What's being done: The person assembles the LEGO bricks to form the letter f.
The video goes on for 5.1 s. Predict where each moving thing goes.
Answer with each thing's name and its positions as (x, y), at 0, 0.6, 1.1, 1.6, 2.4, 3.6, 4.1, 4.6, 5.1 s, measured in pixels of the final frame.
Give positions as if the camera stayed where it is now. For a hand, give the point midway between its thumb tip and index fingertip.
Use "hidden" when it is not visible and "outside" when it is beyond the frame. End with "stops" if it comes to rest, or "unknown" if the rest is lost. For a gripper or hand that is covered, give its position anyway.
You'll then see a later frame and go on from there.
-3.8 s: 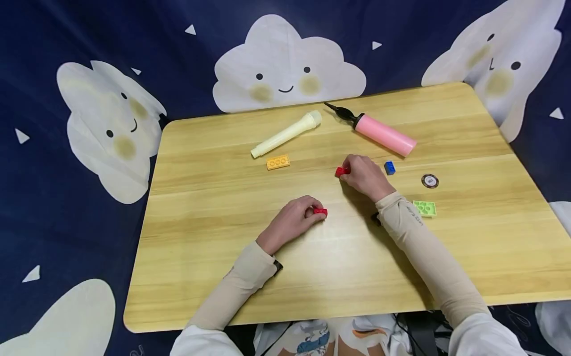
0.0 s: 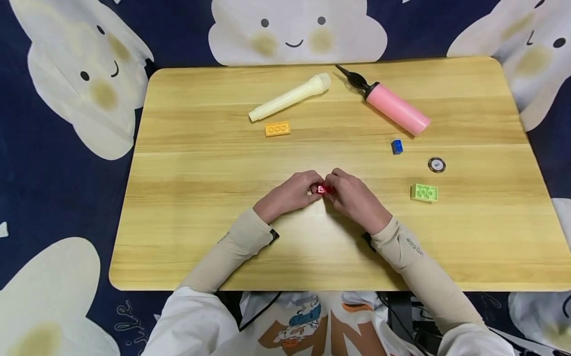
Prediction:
small red LEGO brick: hidden hidden (313, 192) (312, 199) (310, 205) (310, 201) (308, 197) hidden hidden
small red LEGO brick: (322, 189) (321, 192) (319, 193) (315, 198) (314, 203) (314, 199) (312, 195) (313, 197) hidden
flat yellow LEGO plate: (277, 129) (277, 129) (277, 129) (277, 129) (277, 134) (299, 147) (318, 162) (321, 184) (319, 191)
left hand: (322, 192) (320, 197) (318, 201) (315, 206) (309, 213) (312, 206) (313, 201) stops
right hand: (325, 192) (324, 194) (322, 191) (304, 152) (273, 138) (298, 149) (319, 163) (323, 183) (320, 190)

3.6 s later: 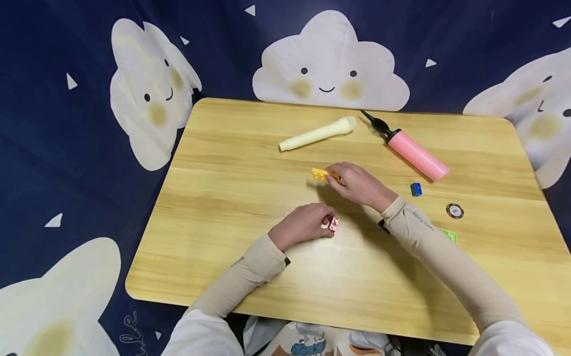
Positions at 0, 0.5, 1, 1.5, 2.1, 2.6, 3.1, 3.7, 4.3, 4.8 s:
flat yellow LEGO plate: (323, 175) (341, 190) (342, 211) (339, 218) stops
left hand: (333, 230) (333, 226) (333, 225) (334, 225) (334, 224) (335, 223) (335, 222) stops
right hand: (325, 175) (344, 190) (345, 209) (342, 215) (342, 215) (343, 215) (343, 215) (343, 215) (351, 206) (396, 180)

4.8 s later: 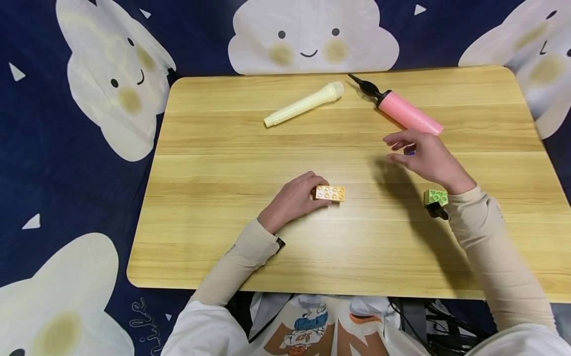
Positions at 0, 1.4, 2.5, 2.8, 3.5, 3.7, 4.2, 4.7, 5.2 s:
small blue LEGO brick: (410, 152) (401, 153) (337, 180) (332, 186) (328, 188) stops
right hand: (386, 149) (397, 155) (335, 183) (329, 189) (325, 192) stops

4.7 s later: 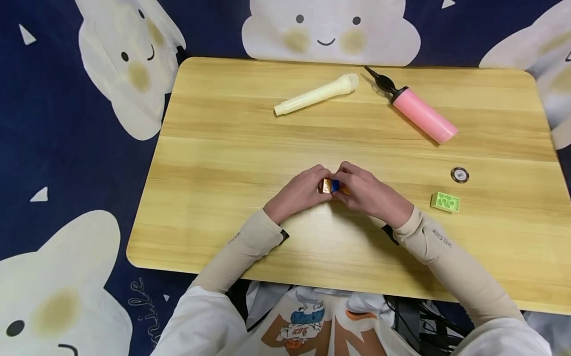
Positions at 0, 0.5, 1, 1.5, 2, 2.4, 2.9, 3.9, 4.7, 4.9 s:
flat yellow LEGO plate: (327, 186) (328, 185) (330, 185) (343, 188) stops
light green curved LEGO brick: (446, 202) (446, 202) (446, 202) (446, 202) (445, 201) (445, 201) (444, 201) (447, 199) (439, 188) (431, 187)
right hand: (330, 188) (331, 189) (335, 187) (360, 183) (390, 184) (413, 190) (435, 201) (444, 201) (437, 189) (431, 187)

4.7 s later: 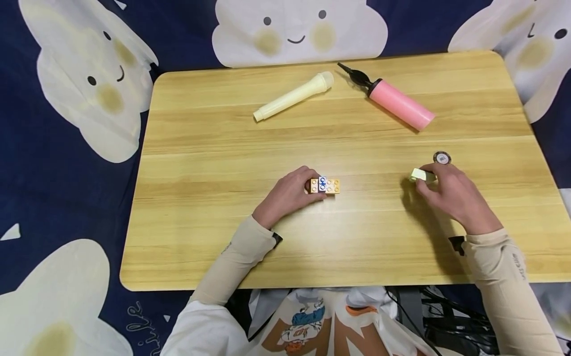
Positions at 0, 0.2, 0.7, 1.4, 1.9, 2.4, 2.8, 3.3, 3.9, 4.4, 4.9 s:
flat yellow LEGO plate: (328, 186) (328, 185) (329, 187) (328, 187) (329, 186) (315, 186) stops
light green curved LEGO brick: (421, 175) (413, 174) (395, 178) (368, 187) (345, 185) (336, 181) (331, 181) stops
right hand: (421, 176) (413, 175) (396, 172) (359, 188) (341, 189) (335, 184) (330, 183) (327, 183) stops

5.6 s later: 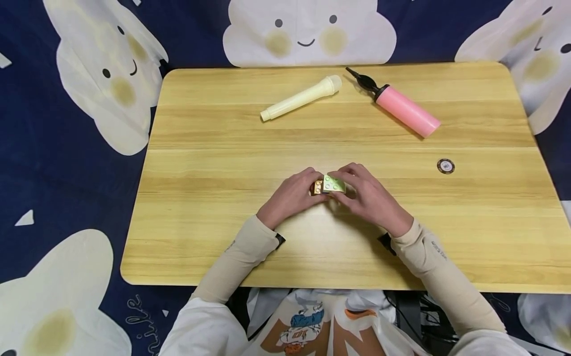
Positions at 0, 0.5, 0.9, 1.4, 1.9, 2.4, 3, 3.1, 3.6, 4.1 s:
small red LEGO brick: hidden hidden (329, 193) (331, 193) (335, 193) (336, 190) (339, 183) (339, 181) (343, 173) (345, 164)
small red LEGO brick: hidden hidden (329, 189) (332, 186) (335, 184) (337, 180) (339, 174) (340, 172) (342, 163) (344, 155)
flat yellow LEGO plate: (319, 187) (321, 185) (333, 185) (337, 179) (339, 177) (341, 173) (343, 166) (343, 163) (347, 155) (348, 148)
small blue LEGO brick: hidden (328, 188) (332, 180) (334, 172) (336, 170) (338, 165) (339, 160) (340, 157) (342, 149) (344, 140)
light green curved LEGO brick: (335, 184) (337, 178) (341, 169) (343, 161) (343, 160) (345, 155) (345, 149) (344, 147) (346, 139) (349, 132)
left hand: (326, 190) (328, 185) (331, 181) (331, 178) (333, 176) (337, 170) (340, 165) (341, 163) (342, 155) (343, 147)
right hand: (331, 185) (333, 179) (338, 170) (341, 160) (342, 159) (342, 153) (344, 164) (345, 164) (346, 156) (348, 148)

